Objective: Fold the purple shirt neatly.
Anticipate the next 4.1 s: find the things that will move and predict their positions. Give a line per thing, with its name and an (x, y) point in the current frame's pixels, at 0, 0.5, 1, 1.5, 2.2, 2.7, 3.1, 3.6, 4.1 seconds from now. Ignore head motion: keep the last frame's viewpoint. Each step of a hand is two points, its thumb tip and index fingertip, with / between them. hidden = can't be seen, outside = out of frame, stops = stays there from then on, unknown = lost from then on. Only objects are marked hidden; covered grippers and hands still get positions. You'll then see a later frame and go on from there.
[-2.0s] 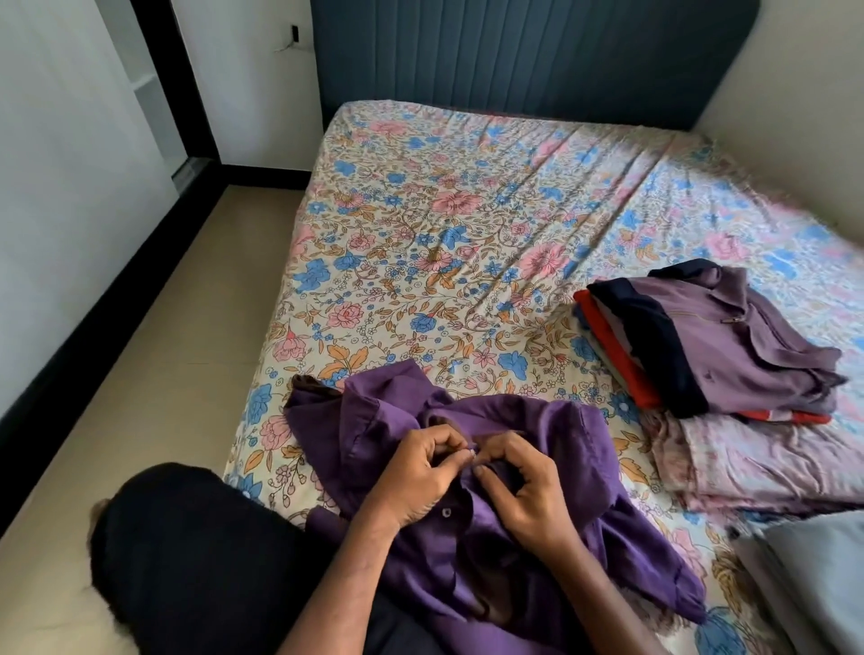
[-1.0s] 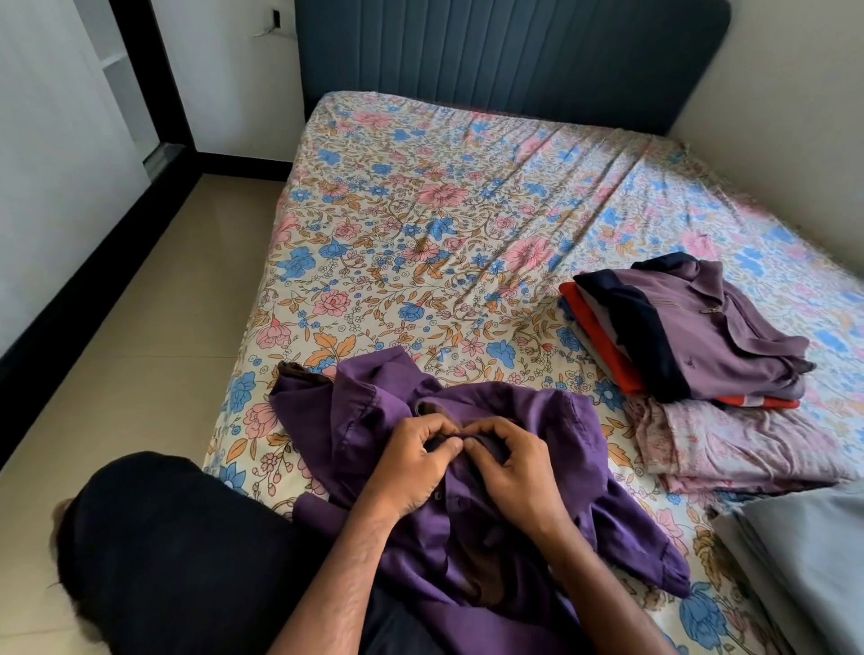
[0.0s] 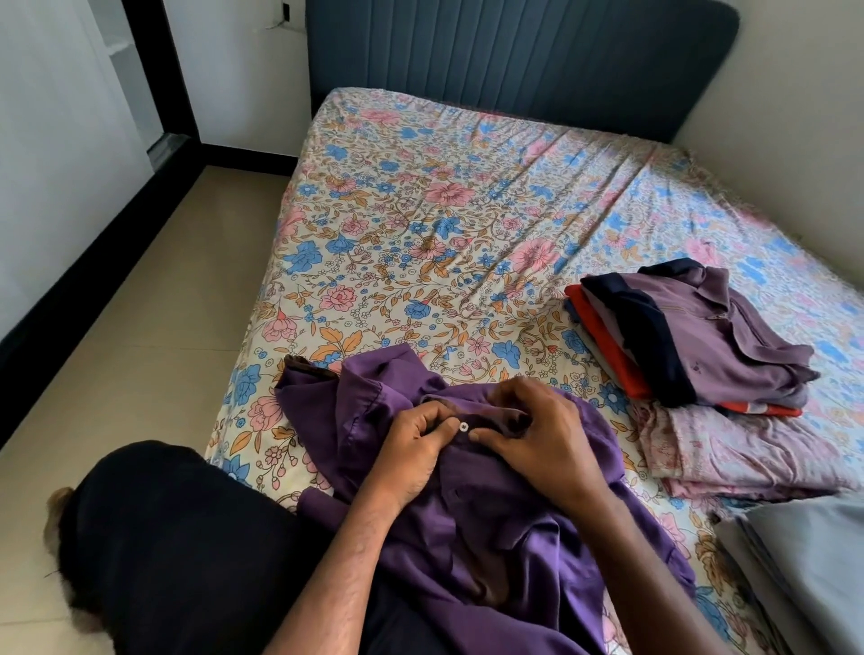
purple shirt: (470, 497) (425, 514) (473, 500) (477, 509) (472, 513) (471, 516) (472, 515) (441, 447) (435, 447)
left hand: (459, 423)/(468, 432) (461, 410)/(449, 440) (456, 436)/(423, 450) (458, 483)/(427, 478) (443, 434)/(444, 431) (475, 473)/(468, 457) (457, 488)/(463, 463) (386, 256)/(385, 249) (421, 396)/(420, 387)
right hand: (475, 428)/(492, 407) (427, 476)/(460, 444) (487, 427)/(486, 419) (457, 448)/(492, 420) (499, 453)/(512, 411) (479, 453)/(465, 442) (489, 451)/(495, 462) (533, 222)/(533, 221) (444, 401)/(448, 403)

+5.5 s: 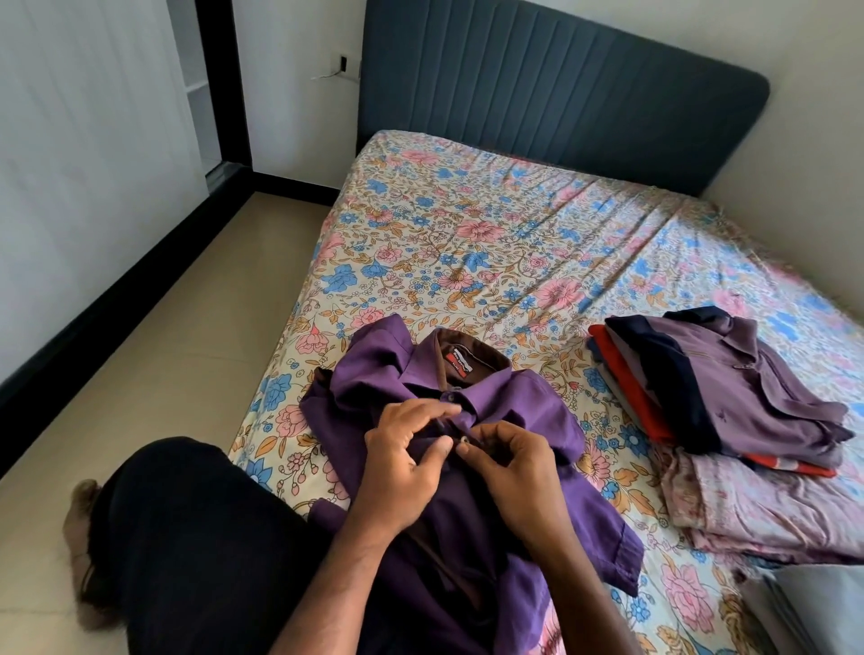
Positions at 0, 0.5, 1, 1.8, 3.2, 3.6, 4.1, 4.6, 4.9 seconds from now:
purple shirt: (466, 493) (466, 491) (466, 494) (460, 487) (452, 489) (451, 494) (443, 496) (436, 498) (435, 501)
left hand: (446, 439)/(460, 406) (466, 437)/(471, 429) (468, 447)/(471, 427) (404, 380)/(417, 387) (430, 451)/(426, 437) (436, 439)/(437, 412) (422, 441)/(422, 423) (428, 446)/(424, 436) (424, 448)/(425, 435)
right hand: (457, 444)/(463, 446) (475, 442)/(469, 428) (482, 437)/(471, 437) (498, 445)/(488, 444) (485, 434)/(482, 431) (451, 440)/(460, 442) (451, 435)/(454, 433) (439, 445)/(436, 440) (426, 450)/(430, 443)

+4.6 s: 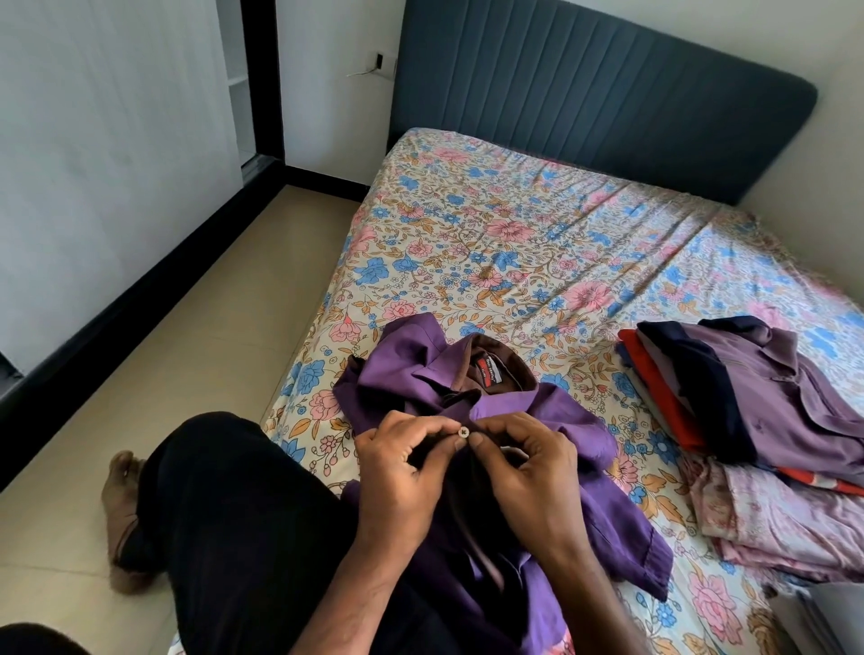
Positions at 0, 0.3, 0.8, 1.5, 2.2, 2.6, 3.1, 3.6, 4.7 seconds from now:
purple shirt: (470, 486) (469, 489) (475, 496) (478, 499) (476, 499) (489, 499) (491, 483) (519, 447) (512, 467)
left hand: (464, 435)/(460, 425) (461, 436)/(462, 424) (451, 445)/(472, 389) (466, 451)/(479, 439) (470, 451)/(486, 456) (478, 471)/(484, 444) (447, 434)/(453, 421) (549, 259)/(576, 257) (483, 429)/(504, 405)
right hand: (473, 435)/(471, 430) (461, 439)/(466, 433) (460, 451)/(467, 443) (481, 454)/(484, 450) (475, 463)/(477, 448) (476, 454)/(482, 447) (534, 425)/(521, 416) (613, 356)/(614, 361) (538, 431)/(540, 430)

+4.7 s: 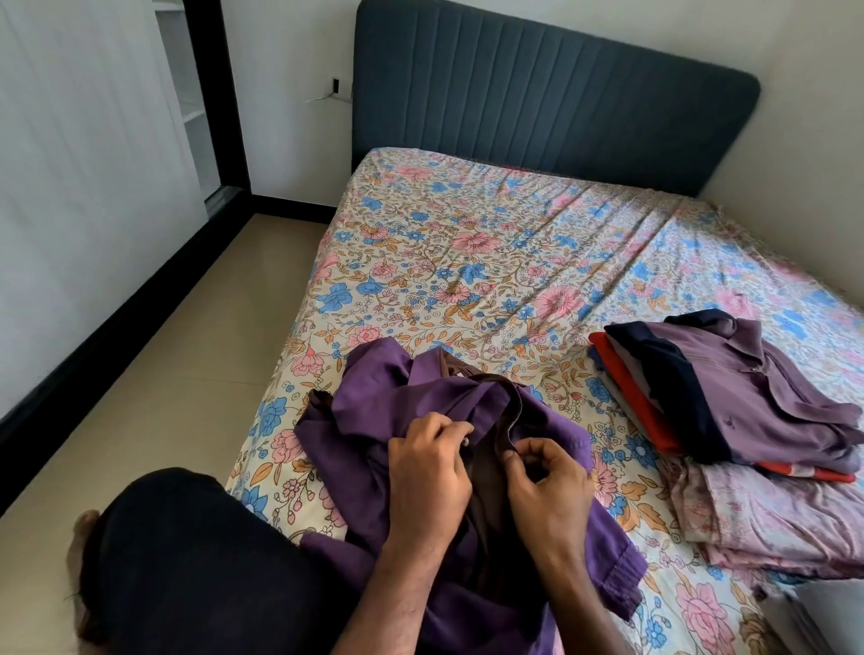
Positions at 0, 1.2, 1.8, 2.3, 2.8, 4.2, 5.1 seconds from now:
purple shirt: (483, 493) (484, 494) (484, 495) (476, 499) (473, 508) (477, 517) (482, 508)
left hand: (452, 454)/(470, 428) (466, 453)/(464, 454) (477, 448)/(474, 435) (471, 443)/(478, 444) (464, 453)/(471, 463) (478, 470)/(477, 465) (479, 458)/(495, 441)
right hand: (508, 452)/(508, 451) (496, 450)/(497, 453) (499, 444)/(502, 445) (485, 445)/(483, 445) (477, 462)/(473, 450) (484, 476)/(483, 471) (497, 465)/(498, 454)

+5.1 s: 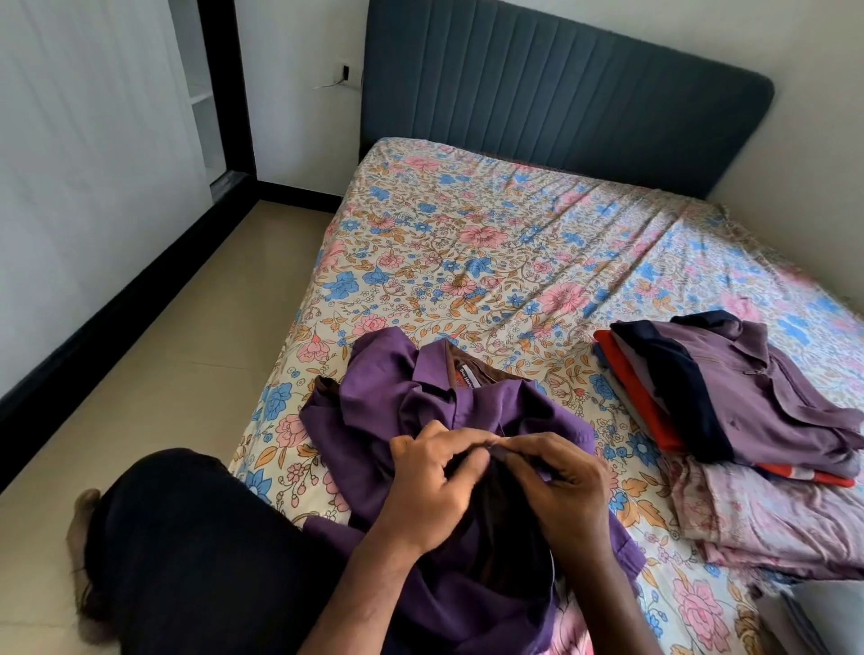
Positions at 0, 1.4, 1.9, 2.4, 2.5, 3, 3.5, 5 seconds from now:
purple shirt: (486, 497) (426, 458) (410, 442) (422, 453) (414, 454) (411, 453) (400, 452) (398, 447)
left hand: (485, 448)/(502, 432) (527, 416)/(516, 426) (494, 420)/(505, 408) (514, 448)/(538, 439) (503, 447)/(530, 436) (512, 457)/(514, 452) (504, 456)/(504, 447) (498, 449)/(493, 438)
right hand: (502, 456)/(504, 445) (553, 434)/(559, 439) (547, 441)/(554, 460) (539, 429)/(529, 457) (538, 427)/(524, 447) (504, 442)/(511, 451) (521, 440)/(517, 448) (507, 448)/(500, 454)

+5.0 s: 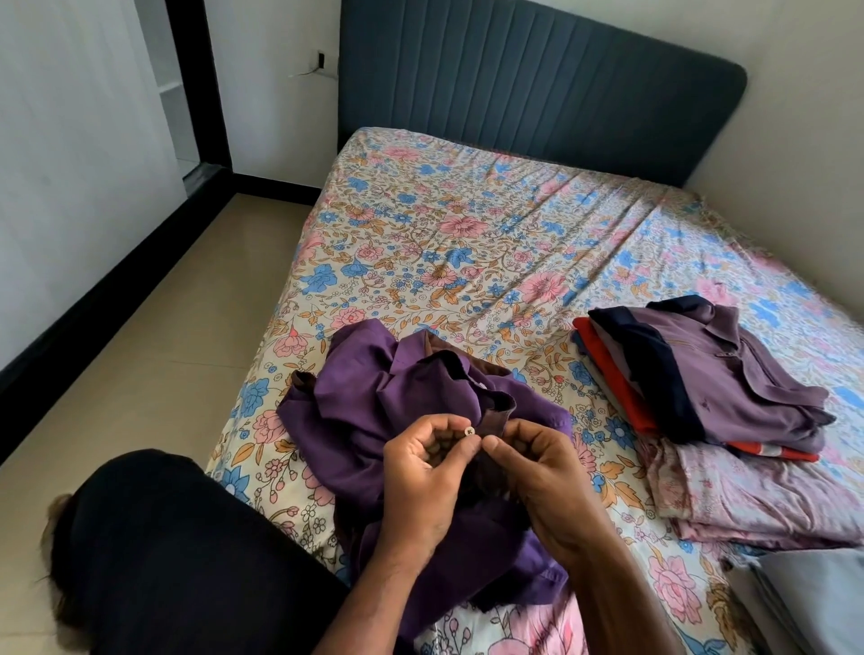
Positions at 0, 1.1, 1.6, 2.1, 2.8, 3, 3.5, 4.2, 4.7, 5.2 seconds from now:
left hand: (475, 437)/(470, 427) (487, 441)/(472, 422) (481, 444)/(470, 421) (485, 436)/(469, 419) (469, 435)/(465, 420) (475, 445)/(470, 425) (484, 446)/(473, 425) (477, 440)/(471, 425) (477, 441)/(473, 427) (493, 457)/(487, 434)
right hand: (484, 435)/(477, 442) (490, 429)/(477, 439) (496, 434)/(483, 435) (484, 435)/(475, 433) (474, 445)/(477, 461) (490, 446)/(477, 435) (494, 421)/(478, 438) (477, 451)/(480, 458) (493, 457)/(467, 453) (515, 430)/(504, 430)

